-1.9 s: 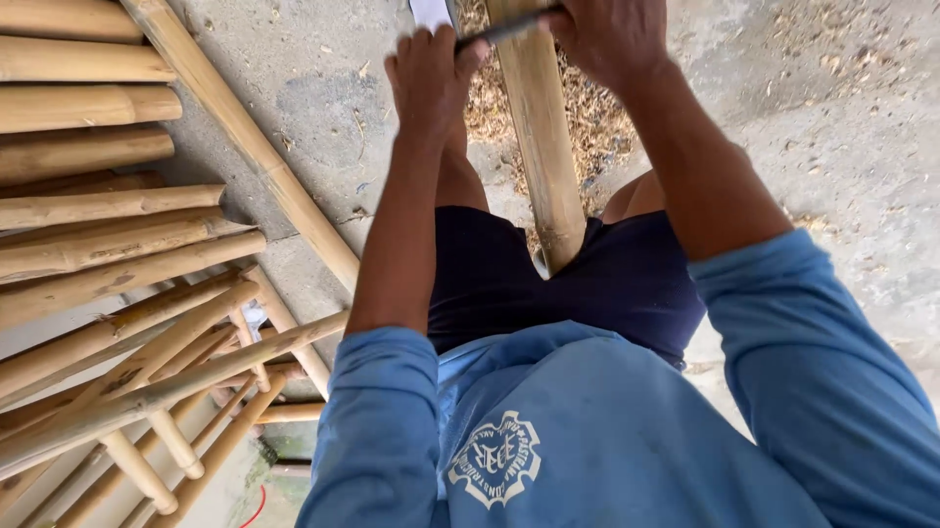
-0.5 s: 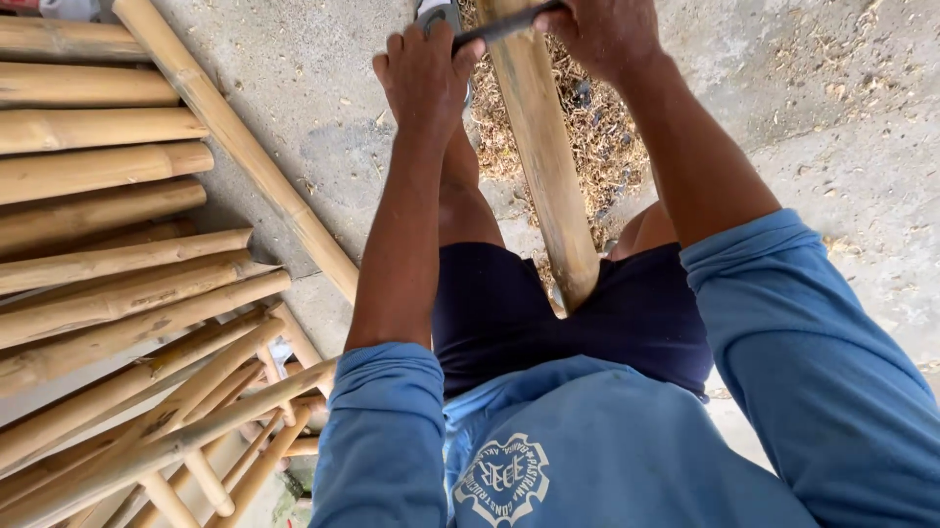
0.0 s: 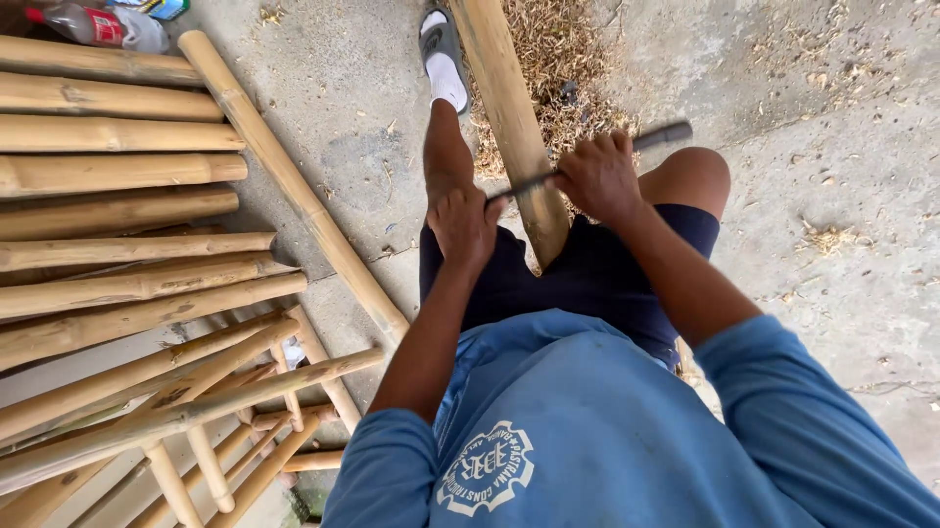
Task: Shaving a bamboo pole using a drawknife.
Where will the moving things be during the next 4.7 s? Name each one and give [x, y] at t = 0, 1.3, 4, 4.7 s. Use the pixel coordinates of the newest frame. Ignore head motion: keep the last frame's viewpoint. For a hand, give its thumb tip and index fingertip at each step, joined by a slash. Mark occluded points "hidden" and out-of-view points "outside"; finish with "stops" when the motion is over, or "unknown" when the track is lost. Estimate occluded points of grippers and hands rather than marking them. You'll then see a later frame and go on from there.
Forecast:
long metal blade with dark handle: [570, 170] [556, 108] [531, 52] [593, 133]
left hand: [504, 199]/[482, 204] [505, 127]/[480, 126] [482, 76]/[464, 70] [525, 168]/[513, 170]
right hand: [550, 184]/[567, 180] [548, 112]/[558, 111] [535, 55]/[537, 55] [580, 142]/[589, 133]

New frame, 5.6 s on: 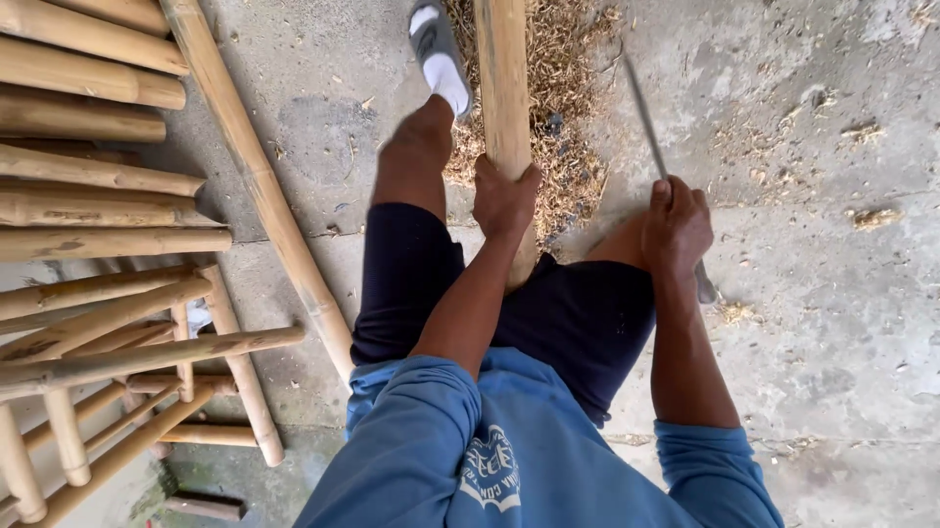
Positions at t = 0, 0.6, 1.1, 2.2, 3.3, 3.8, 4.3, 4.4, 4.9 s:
long metal blade with dark handle: [664, 176] [491, 59] [489, 43] [493, 51] [472, 190] [468, 40] [455, 106] [452, 119] [466, 212]
thick partly shaved bamboo pole: [507, 117] [498, 81] [472, 35] [444, 61] [452, 166] stops
left hand: [535, 170]/[485, 160] [522, 177]/[478, 168] [490, 176]/[461, 175] [464, 127]/[425, 139] [409, 190]/[397, 194] [401, 61]/[383, 55] unknown
right hand: [657, 183]/[669, 182] [463, 90]/[510, 59] [448, 94]/[503, 76] [473, 36]/[493, 54] [515, 186]/[537, 188] [515, 44]/[536, 33] unknown

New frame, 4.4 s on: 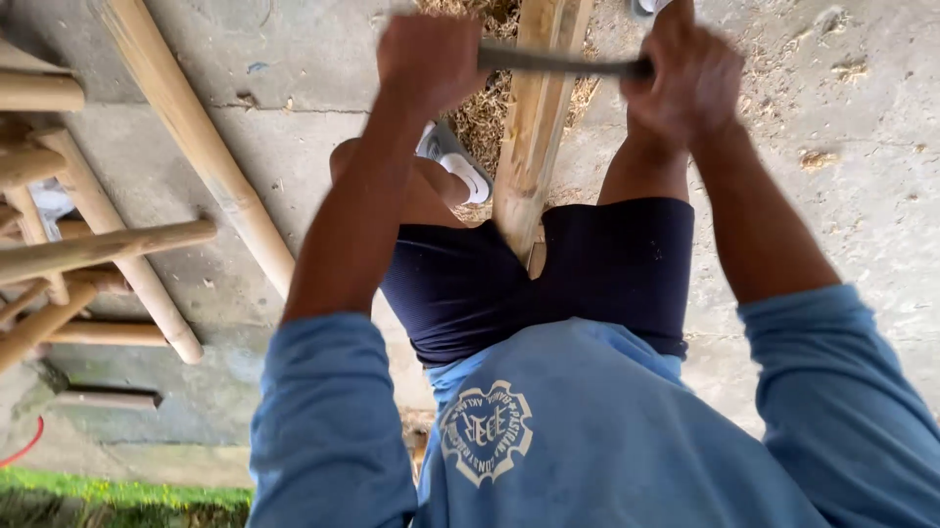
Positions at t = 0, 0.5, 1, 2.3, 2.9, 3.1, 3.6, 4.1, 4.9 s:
long metal blade with dark handle: [573, 65] [565, 185] [558, 167] [549, 114] [542, 162] [535, 217] [546, 148] [541, 185] [549, 196]
left hand: [489, 56]/[469, 48] [474, 188]/[458, 174] [466, 167]/[447, 154] [446, 138]/[429, 136] [443, 153]/[429, 152] [439, 163]/[428, 164] [449, 155]/[430, 156] [448, 167]/[426, 170] [454, 175]/[438, 172]
right hand: [643, 56]/[661, 56] [625, 177]/[652, 195] [622, 158]/[652, 162] [604, 181]/[621, 174] [617, 177]/[637, 174] [609, 200]/[624, 188] [607, 176]/[633, 164] [607, 204]/[623, 191] [607, 211]/[631, 208]

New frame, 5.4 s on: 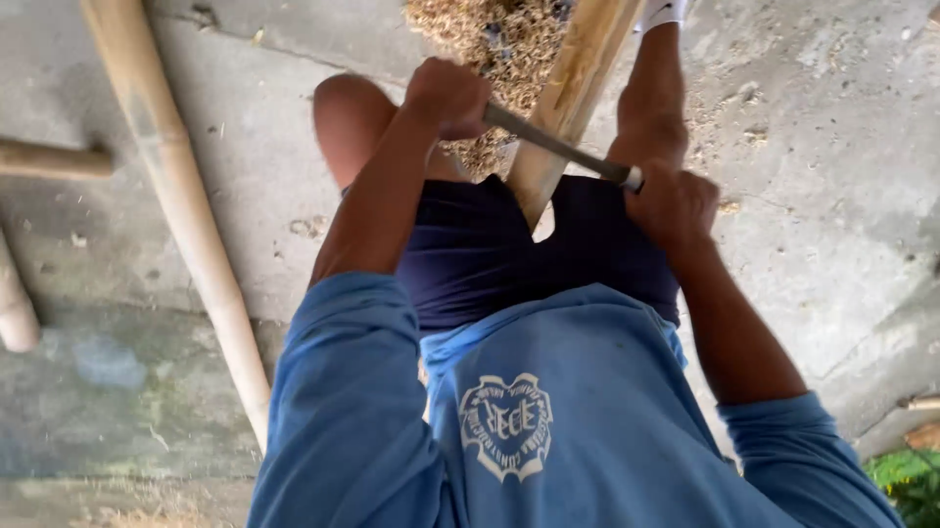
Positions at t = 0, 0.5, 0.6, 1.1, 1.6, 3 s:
long metal blade with dark handle: [567, 151] [579, 112] [575, 119] [572, 136] [559, 180] [551, 178]
left hand: [479, 123]/[462, 119] [484, 107]/[462, 101] [482, 109]/[460, 107] [482, 119]/[461, 115] [475, 144]/[458, 135] [488, 200]/[454, 160]
right hand: [618, 181]/[646, 183] [643, 131]/[664, 140] [638, 144]/[656, 149] [632, 164]/[655, 166] [614, 196]/[636, 196] [607, 192]/[612, 194]

